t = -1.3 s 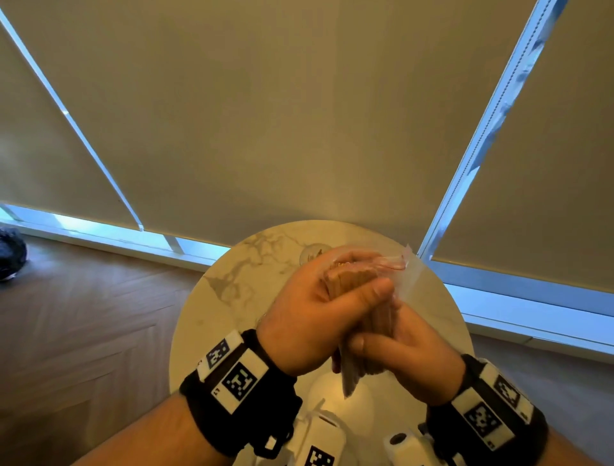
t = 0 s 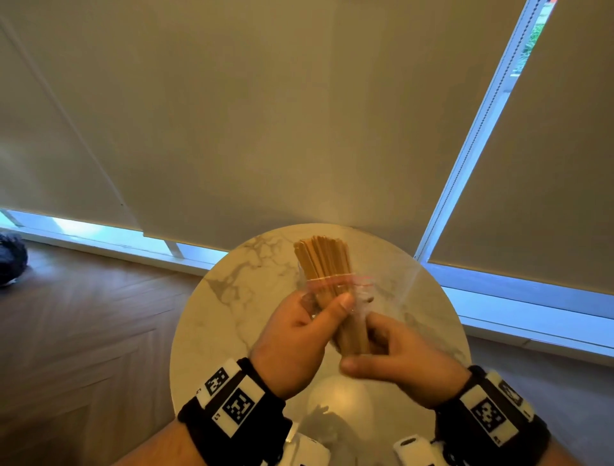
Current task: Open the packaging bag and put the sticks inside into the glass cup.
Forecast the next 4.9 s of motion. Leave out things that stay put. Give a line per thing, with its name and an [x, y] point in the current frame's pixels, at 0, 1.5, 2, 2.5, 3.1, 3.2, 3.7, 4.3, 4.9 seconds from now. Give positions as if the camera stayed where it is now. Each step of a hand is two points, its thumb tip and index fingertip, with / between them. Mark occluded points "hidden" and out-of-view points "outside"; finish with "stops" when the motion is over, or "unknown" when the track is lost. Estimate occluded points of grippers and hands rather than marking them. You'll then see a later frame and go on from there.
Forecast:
clear plastic zip bag: [345, 319] [312, 390] stops
bundle of wooden sticks: [336, 293] [362, 265] [322, 282] [325, 264] [322, 246] [323, 246] [334, 247] [335, 257] [313, 251]
left hand: [349, 291]/[368, 281] [303, 290]/[317, 302] [295, 265]/[320, 269] [309, 266]/[325, 263] [322, 274]/[310, 241] [321, 272]/[311, 240] [319, 276]/[309, 245] stops
right hand: [340, 363]/[333, 328] [344, 246]/[338, 254] [280, 276]/[285, 273] [297, 258]/[295, 258] [314, 229]/[308, 227] [312, 230]/[309, 226] [326, 230]/[318, 233] [330, 239]/[332, 229] [295, 262]/[310, 231]

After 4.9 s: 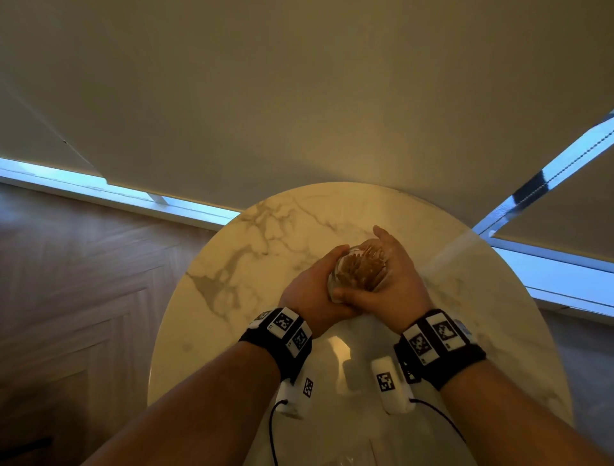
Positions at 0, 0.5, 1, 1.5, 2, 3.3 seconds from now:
bundle of wooden sticks: [363, 267] [359, 273] [362, 274] [358, 276] [360, 278] [358, 285]
left hand: [369, 307]/[352, 248] [365, 303]/[352, 251] [354, 304]/[345, 247] [362, 307]/[347, 248] [368, 307]/[348, 247] outside/[291, 443]
right hand: [335, 295]/[358, 233] [355, 268]/[354, 229] [343, 305]/[342, 271] [351, 299]/[353, 274] [366, 288]/[366, 295] [380, 448]/[387, 453]

